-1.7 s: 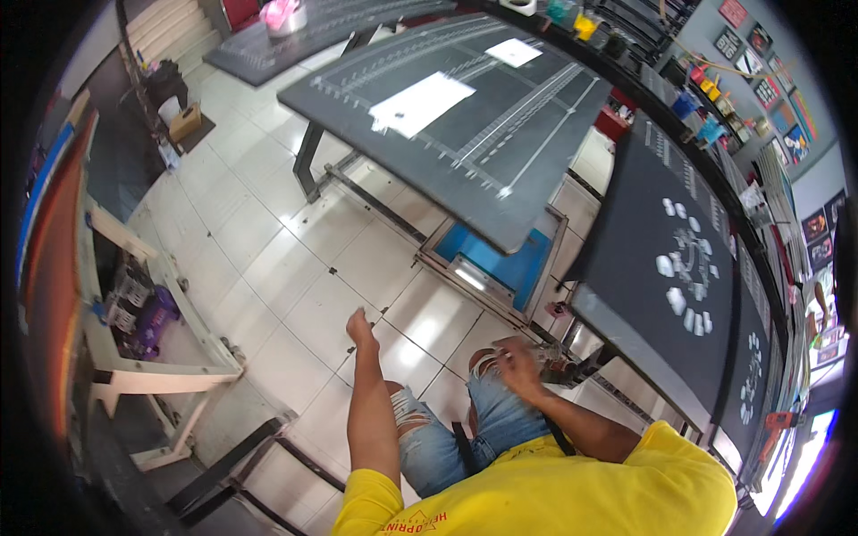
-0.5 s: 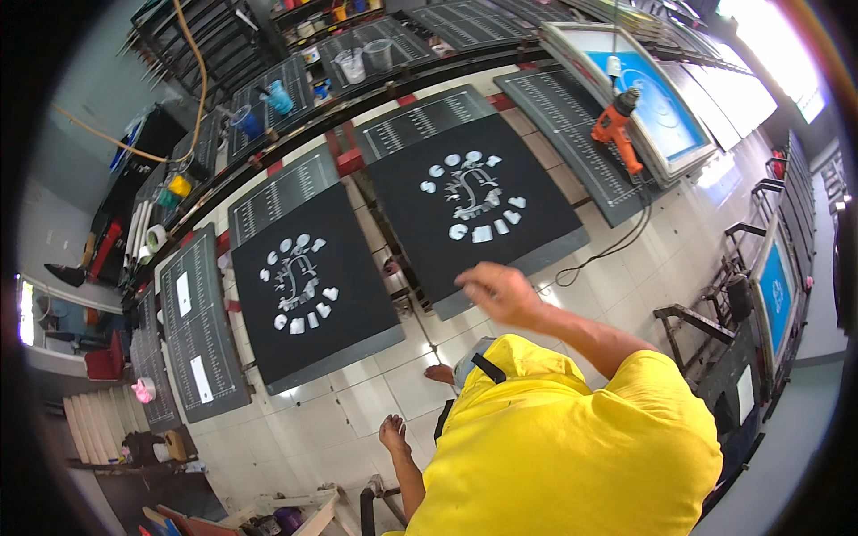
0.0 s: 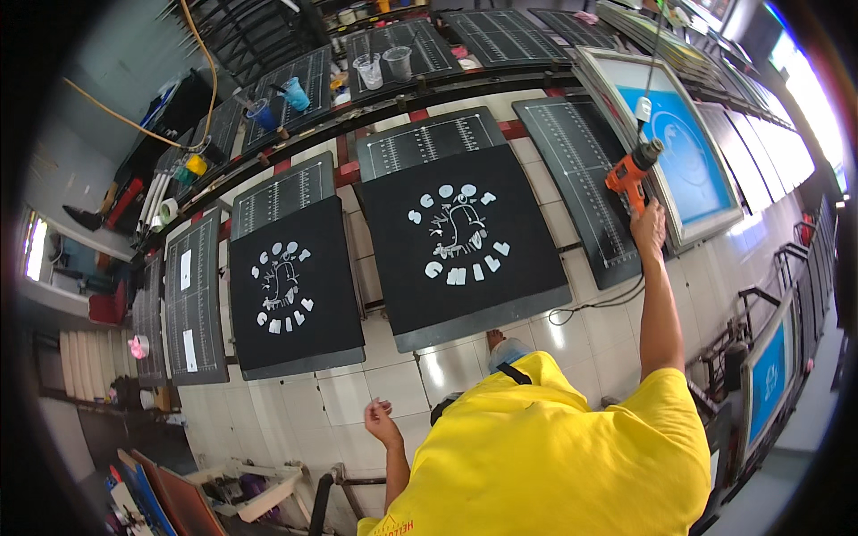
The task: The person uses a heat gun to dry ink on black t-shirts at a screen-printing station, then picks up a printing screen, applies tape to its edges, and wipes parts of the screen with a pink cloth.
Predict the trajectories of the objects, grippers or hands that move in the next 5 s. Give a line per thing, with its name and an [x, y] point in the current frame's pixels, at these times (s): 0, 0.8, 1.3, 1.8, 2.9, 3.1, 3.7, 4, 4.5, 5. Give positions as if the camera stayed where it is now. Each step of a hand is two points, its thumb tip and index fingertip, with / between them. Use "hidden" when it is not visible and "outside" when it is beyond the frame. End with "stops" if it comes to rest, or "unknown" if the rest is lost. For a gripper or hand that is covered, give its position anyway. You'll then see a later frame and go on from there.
orange heat gun: [629, 176] [591, 206] [579, 243] [574, 242] [535, 225] stops
left hand: [376, 402]/[378, 398] [382, 305]/[385, 305] [387, 299]/[391, 299] [385, 302]/[392, 303] [398, 295]/[385, 286] stops
right hand: [634, 209]/[652, 199] [606, 235]/[617, 203] [578, 286]/[584, 244] [575, 276]/[570, 270] [537, 247]/[539, 243] stops

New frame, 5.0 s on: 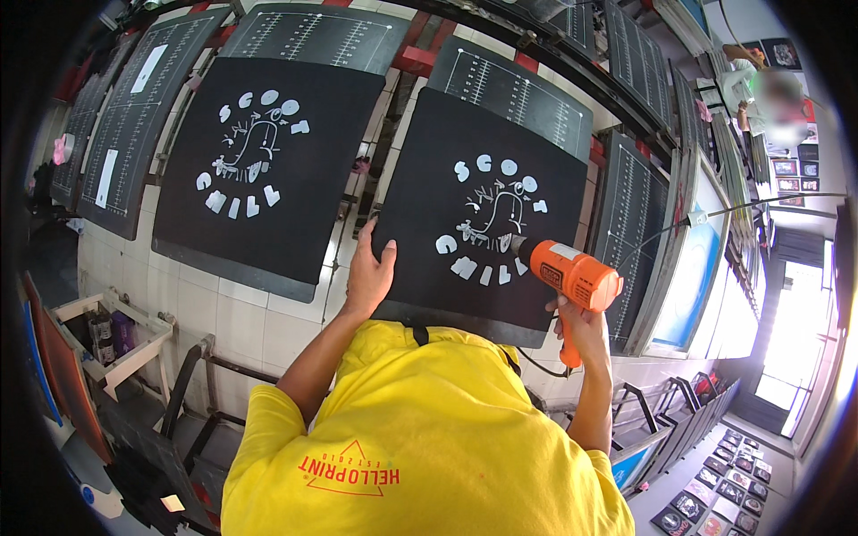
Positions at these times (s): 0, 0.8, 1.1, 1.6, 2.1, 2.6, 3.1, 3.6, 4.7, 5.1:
orange heat gun: [574, 276] [571, 271] [567, 270] [556, 278] [559, 279] [553, 281] [556, 285] [540, 296] [553, 299] [542, 289]
right hand: [562, 296]/[560, 290] [554, 295]/[553, 288] [552, 293]/[552, 287] [539, 305]/[545, 288] [544, 306]/[544, 288] [540, 309]/[540, 292] [540, 311]/[544, 293] [526, 325]/[536, 298] [536, 327]/[543, 308] [530, 317]/[538, 299]

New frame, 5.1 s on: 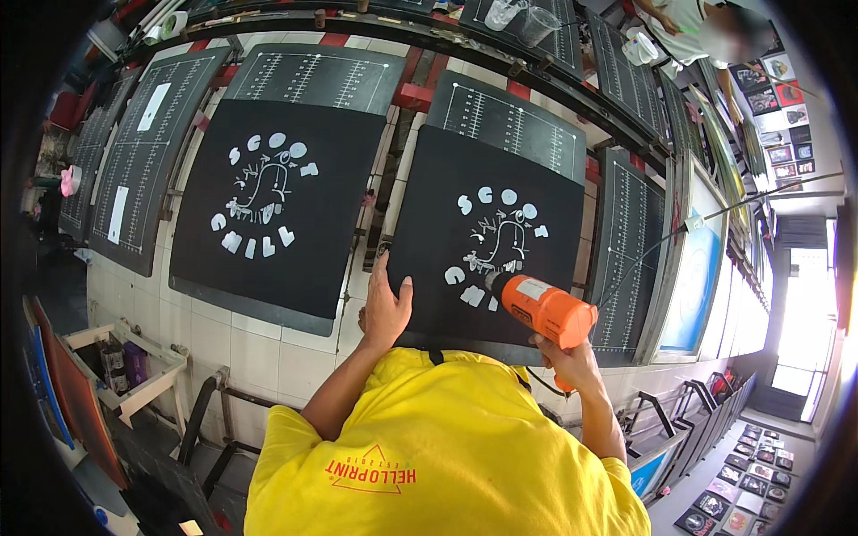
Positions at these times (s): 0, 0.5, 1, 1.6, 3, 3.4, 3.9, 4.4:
orange heat gun: [547, 311] [540, 297] [536, 289] [541, 294] [545, 245] [554, 236] [568, 236] [582, 242]
right hand: [538, 338]/[544, 320] [528, 326]/[533, 309] [521, 319]/[527, 301] [537, 318]/[537, 307] [533, 269]/[532, 264] [545, 258]/[543, 257] [555, 258]/[551, 255] [568, 261]/[565, 257]

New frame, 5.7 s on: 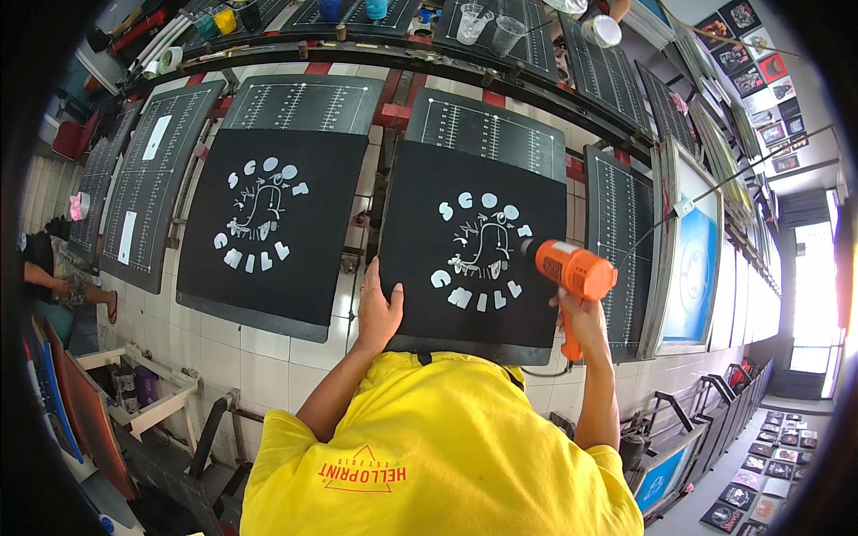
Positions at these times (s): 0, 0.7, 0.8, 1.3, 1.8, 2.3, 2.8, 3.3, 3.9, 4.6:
orange heat gun: [574, 271] [518, 264] [530, 255] [527, 280] [560, 293] [556, 258] [561, 281] [516, 329] [320, 271] [301, 237]
left hand: [398, 286]/[375, 258] [399, 286]/[375, 258] [399, 286]/[375, 258] [414, 298]/[407, 268] [419, 301]/[416, 272] [416, 299]/[416, 275] [408, 300]/[413, 290] [329, 343]/[332, 333] [162, 266]/[160, 256] [166, 230]/[160, 218]
right hand: [558, 294]/[556, 290] [516, 287]/[516, 283] [513, 287]/[515, 282] [518, 306]/[521, 297] [550, 313]/[552, 307] [542, 280]/[542, 279] [551, 305]/[550, 300] [506, 356]/[502, 339] [313, 302]/[320, 293] [289, 262]/[304, 258]

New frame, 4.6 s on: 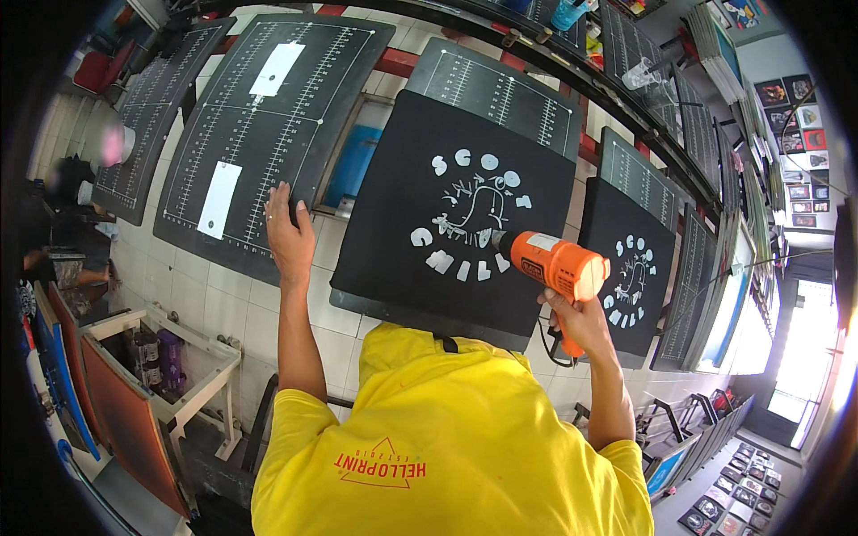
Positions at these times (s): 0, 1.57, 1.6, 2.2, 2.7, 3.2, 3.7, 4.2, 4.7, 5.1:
orange heat gun: [558, 265] [568, 245] [565, 249] [562, 226] [552, 204] [536, 197] [521, 198] [510, 204] [511, 243] [524, 245]
right hand: [547, 289]/[550, 282] [553, 274]/[553, 273] [553, 275]/[552, 274] [546, 253]/[548, 248] [535, 232]/[536, 228] [527, 220]/[529, 218] [514, 223]/[517, 220] [499, 238]/[503, 232] [511, 273]/[512, 262] [518, 282]/[518, 266]

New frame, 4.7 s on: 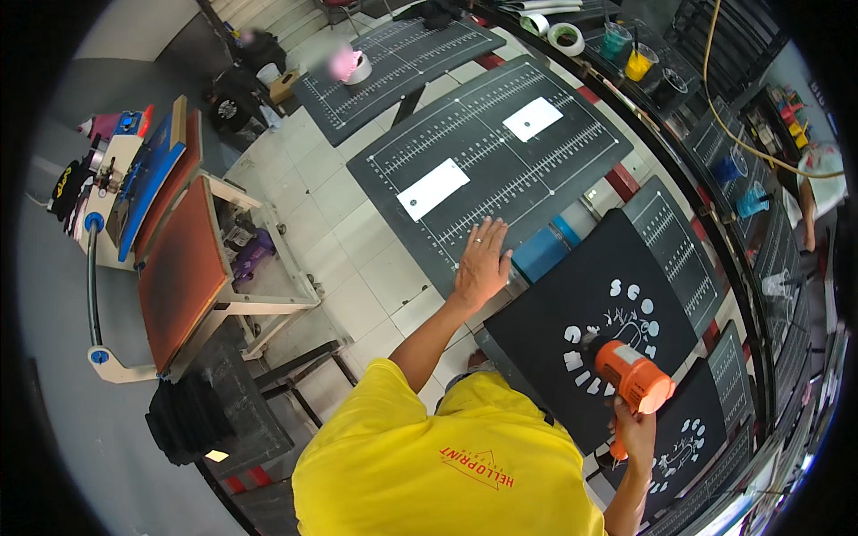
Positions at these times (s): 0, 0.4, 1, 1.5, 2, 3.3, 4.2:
orange heat gun: [631, 377] [638, 383] [627, 398] [644, 402] [658, 403] [666, 402] [675, 345]
right hand: [618, 399]/[622, 391] [617, 408]/[623, 396] [611, 417]/[623, 403] [623, 422]/[627, 413] [637, 422]/[645, 411] [645, 415]/[647, 413] [654, 361]/[654, 358]

